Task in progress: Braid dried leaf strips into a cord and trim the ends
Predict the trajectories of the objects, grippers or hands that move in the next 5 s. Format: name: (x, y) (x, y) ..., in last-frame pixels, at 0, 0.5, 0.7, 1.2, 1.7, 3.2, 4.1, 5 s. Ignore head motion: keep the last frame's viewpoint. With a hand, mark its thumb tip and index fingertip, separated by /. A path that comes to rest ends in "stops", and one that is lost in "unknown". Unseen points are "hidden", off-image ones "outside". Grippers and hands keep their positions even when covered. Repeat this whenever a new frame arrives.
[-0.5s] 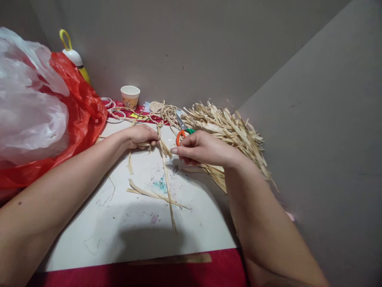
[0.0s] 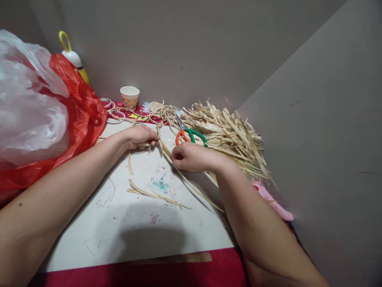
short dried leaf strip: (192, 187) (192, 160) (177, 159) stops
long dried leaf strip: hidden hidden hidden hidden hidden (220, 171) (225, 171) (182, 179)
thin curved leaf strip: hidden hidden hidden hidden hidden hidden (256, 222) (217, 214)
right hand: (177, 165)/(179, 166) (194, 142)/(199, 142) (186, 148)/(193, 152) (207, 136)/(217, 136) (223, 167)/(224, 168) (210, 165)/(209, 163) (219, 129)/(221, 132) (161, 149)/(162, 152)

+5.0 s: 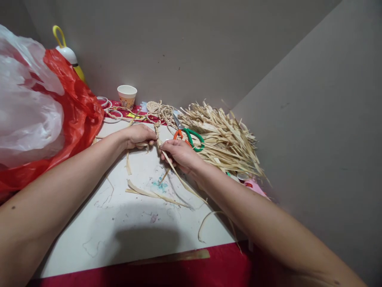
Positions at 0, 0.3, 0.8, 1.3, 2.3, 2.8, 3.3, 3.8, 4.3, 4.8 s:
long dried leaf strip: (180, 179) (180, 179) (180, 179) (163, 176) (165, 177) (165, 177) (163, 178) (134, 176) (131, 173) (130, 156)
left hand: (161, 140)/(153, 143) (160, 139)/(153, 143) (165, 141)/(155, 142) (164, 142)/(156, 142) (165, 143)/(157, 144) (164, 144)/(158, 144) (162, 145)/(158, 148) (159, 149)/(158, 148) (159, 158)/(158, 159) (152, 123)/(151, 124)
right hand: (160, 148)/(161, 152) (159, 150)/(161, 153) (158, 149)/(159, 153) (165, 138)/(166, 138) (159, 143)/(166, 144) (155, 145)/(166, 147) (157, 146)/(164, 148) (158, 144)/(163, 144) (160, 142)/(167, 143) (160, 143)/(161, 144)

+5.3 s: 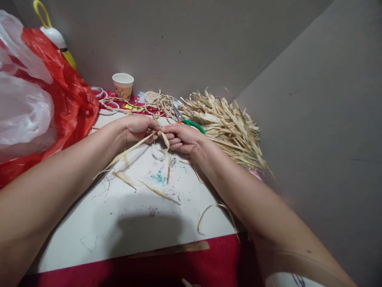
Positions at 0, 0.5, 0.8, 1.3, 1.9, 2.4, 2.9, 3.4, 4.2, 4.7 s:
long dried leaf strip: (125, 153) (124, 150) (131, 155) (131, 157) (132, 159) (136, 160) (138, 160) (132, 155) (126, 152) (119, 152)
left hand: (161, 134)/(161, 130) (161, 135)/(163, 132) (164, 136)/(163, 135) (161, 137)/(158, 137) (163, 137)/(157, 137) (161, 139)/(157, 140) (164, 136)/(155, 134) (162, 132)/(153, 131) (162, 121)/(155, 129) (157, 126)/(157, 126)
right hand: (159, 133)/(160, 134) (161, 133)/(165, 134) (162, 134)/(166, 135) (160, 136)/(162, 138) (157, 138)/(161, 141) (162, 139)/(166, 141) (161, 142)/(159, 144) (163, 125)/(166, 130) (160, 133)/(168, 135) (160, 131)/(169, 133)

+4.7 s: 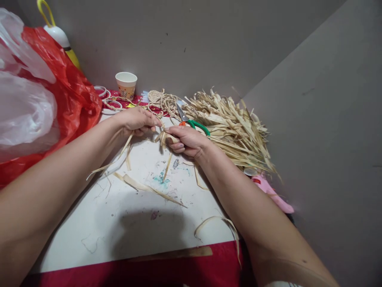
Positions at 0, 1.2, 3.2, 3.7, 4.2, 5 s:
long dried leaf strip: (121, 152) (131, 150) stops
right hand: (163, 132)/(172, 133) (163, 131)/(172, 136) (163, 133)/(171, 136) (160, 136)/(171, 138) (161, 136)/(168, 143) (160, 136)/(164, 140)

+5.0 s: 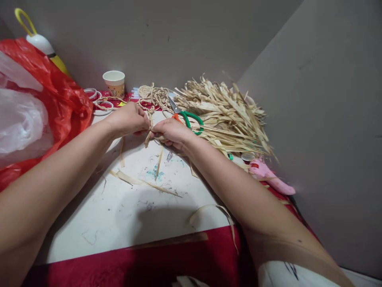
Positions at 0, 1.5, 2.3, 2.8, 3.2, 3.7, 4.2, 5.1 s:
long dried leaf strip: (122, 147) (168, 166) (180, 167) (176, 156) (187, 168) (187, 167) (169, 159) (155, 161)
left hand: (150, 130)/(150, 129) (154, 136)/(152, 136) (151, 134)/(147, 138) (151, 134)/(149, 139) (151, 134)/(147, 137) (152, 133)/(146, 134) (154, 131)/(146, 132) (149, 132)/(150, 135)
right hand: (150, 131)/(153, 135) (151, 133)/(159, 134) (152, 135)/(155, 140) (156, 133)/(158, 140) (152, 135)/(154, 141) (144, 145)/(150, 148) (148, 128)/(154, 137) (152, 134)/(156, 137)

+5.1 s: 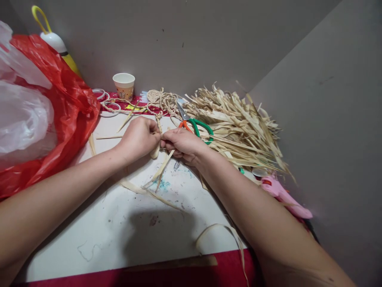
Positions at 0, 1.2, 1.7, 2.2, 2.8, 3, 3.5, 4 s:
long dried leaf strip: (162, 169) (173, 166) (171, 170) (169, 170) (173, 173) (173, 171) (170, 168) (153, 164)

